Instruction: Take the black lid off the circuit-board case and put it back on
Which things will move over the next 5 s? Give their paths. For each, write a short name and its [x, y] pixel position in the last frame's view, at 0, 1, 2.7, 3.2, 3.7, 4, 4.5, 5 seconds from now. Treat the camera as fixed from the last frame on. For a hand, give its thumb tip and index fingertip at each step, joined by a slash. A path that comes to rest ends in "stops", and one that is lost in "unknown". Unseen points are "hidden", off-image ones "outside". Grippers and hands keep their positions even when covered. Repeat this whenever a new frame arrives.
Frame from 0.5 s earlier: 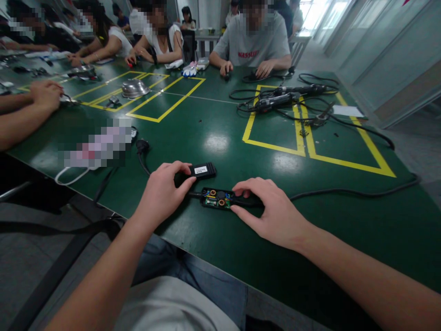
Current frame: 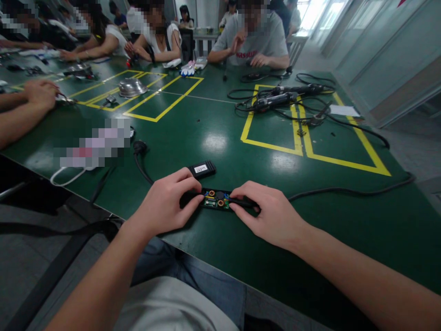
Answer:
black lid with white label: [201, 169] [202, 170] [217, 191] [216, 187] [205, 168] [203, 167] [203, 167] [206, 177]
left hand: [201, 194]/[199, 197] [198, 179]/[204, 174] [210, 202]/[219, 193] [212, 200]/[220, 189] [202, 179]/[208, 174] [205, 199]/[201, 196] [196, 184]/[196, 188] [201, 185]/[212, 171]

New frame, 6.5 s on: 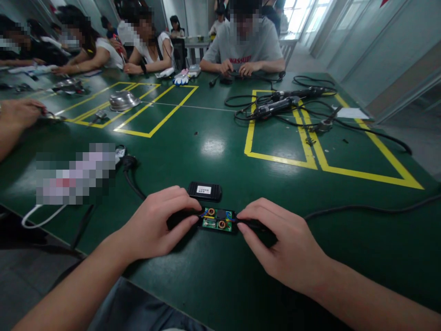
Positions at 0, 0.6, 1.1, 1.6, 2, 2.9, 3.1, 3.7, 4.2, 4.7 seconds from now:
black lid with white label: [205, 190] [204, 192] [218, 218] [218, 219] [217, 219] [203, 189] stops
left hand: [195, 215]/[201, 215] [200, 198]/[205, 184] [208, 225]/[220, 213] [212, 230]/[221, 208] [212, 228]/[217, 205] [194, 196]/[197, 195] [199, 216]/[201, 218] [198, 215]/[204, 222] [196, 215]/[201, 221] [199, 215]/[198, 223]
right hand: [242, 223]/[237, 226] [246, 225]/[238, 222] [246, 229]/[239, 218] [244, 230]/[236, 220] [240, 229]/[229, 215] [240, 227]/[229, 224] [240, 226]/[230, 225] [242, 224]/[232, 224] [242, 223]/[233, 227] [241, 224]/[234, 232]

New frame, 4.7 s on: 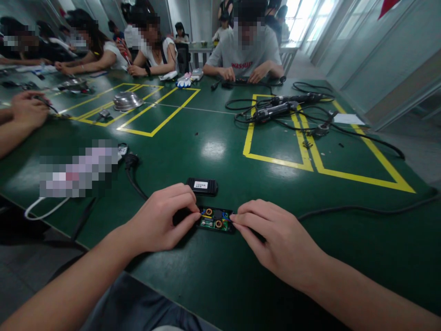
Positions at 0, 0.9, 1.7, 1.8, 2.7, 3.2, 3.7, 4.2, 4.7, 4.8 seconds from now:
black lid with white label: [202, 186] [202, 186] [202, 186] [202, 187] [217, 217] [217, 217] [205, 190] stops
left hand: [196, 212]/[196, 220] [194, 212]/[196, 220] [190, 191]/[197, 188] [191, 188]/[196, 174] [212, 226]/[221, 213] [213, 226]/[223, 212] [195, 195]/[199, 191] [199, 214]/[203, 217] [196, 214]/[199, 219] [197, 213]/[199, 218]
right hand: [237, 221]/[230, 229] [240, 221]/[232, 223] [240, 220]/[233, 224] [240, 221]/[231, 221] [232, 227]/[227, 213] [232, 226]/[228, 214] [238, 221]/[233, 222] [237, 220]/[234, 222] [237, 220]/[233, 226] [238, 220]/[234, 226]

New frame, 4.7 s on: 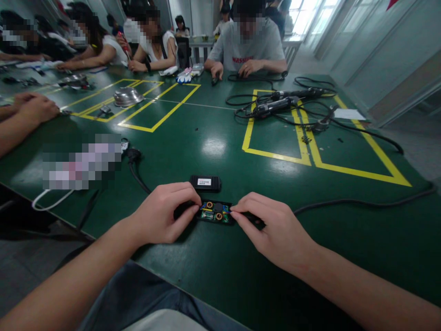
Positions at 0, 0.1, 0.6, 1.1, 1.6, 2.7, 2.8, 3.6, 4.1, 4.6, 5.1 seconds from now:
black lid with white label: [205, 182] [205, 182] [205, 182] [211, 191] [217, 209] [201, 181] [201, 181] [201, 181] [201, 182] [214, 209] [216, 209]
left hand: [196, 206]/[199, 210] [196, 206]/[198, 210] [194, 189]/[203, 186] [197, 200]/[209, 192] [205, 215]/[221, 209] [194, 192]/[195, 194] [196, 202]/[197, 206] [196, 205]/[195, 215] [196, 187]/[197, 171] [204, 214]/[217, 204] [207, 218]/[219, 205]
right hand: [235, 212]/[231, 218] [236, 212]/[232, 218] [238, 211]/[233, 214] [244, 215]/[234, 198] [233, 219]/[227, 208] [235, 214]/[231, 216] [235, 214]/[231, 216] [235, 212]/[232, 220] [238, 214]/[231, 206] [233, 223]/[226, 201] [230, 219]/[225, 208]

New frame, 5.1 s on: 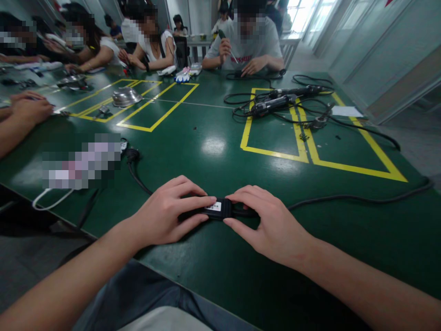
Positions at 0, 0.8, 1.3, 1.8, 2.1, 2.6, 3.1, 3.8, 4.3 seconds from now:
black lid with white label: [214, 207] [203, 181] [201, 182] [201, 182] [201, 182] [209, 192] [216, 206] [201, 178] [202, 180]
left hand: [206, 215]/[218, 203] [195, 187]/[199, 179] [198, 205]/[199, 209] [197, 202]/[197, 211] [195, 194]/[200, 195] [199, 199]/[208, 187] [208, 214]/[219, 203] [197, 190]/[202, 180] [198, 204]/[199, 207]
right hand: [229, 217]/[224, 206] [233, 213]/[229, 205] [231, 212]/[227, 213] [232, 209]/[229, 216] [233, 207]/[229, 216] [232, 214]/[229, 189] [226, 216]/[225, 203] [230, 217]/[228, 188] [231, 210]/[228, 212]

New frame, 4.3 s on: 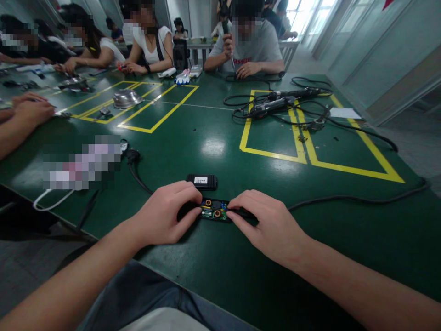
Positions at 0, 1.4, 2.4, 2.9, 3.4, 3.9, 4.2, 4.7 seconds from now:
black lid with white label: [201, 181] [215, 209] [201, 181] stops
left hand: [198, 204]/[199, 207] [204, 217]/[217, 205] [195, 188]/[196, 182] [197, 207]/[196, 211] stops
right hand: [230, 210]/[227, 212] [227, 219]/[225, 202] [232, 210]/[229, 209] [231, 211]/[230, 213] [233, 208]/[232, 215] [233, 209]/[232, 215] stops

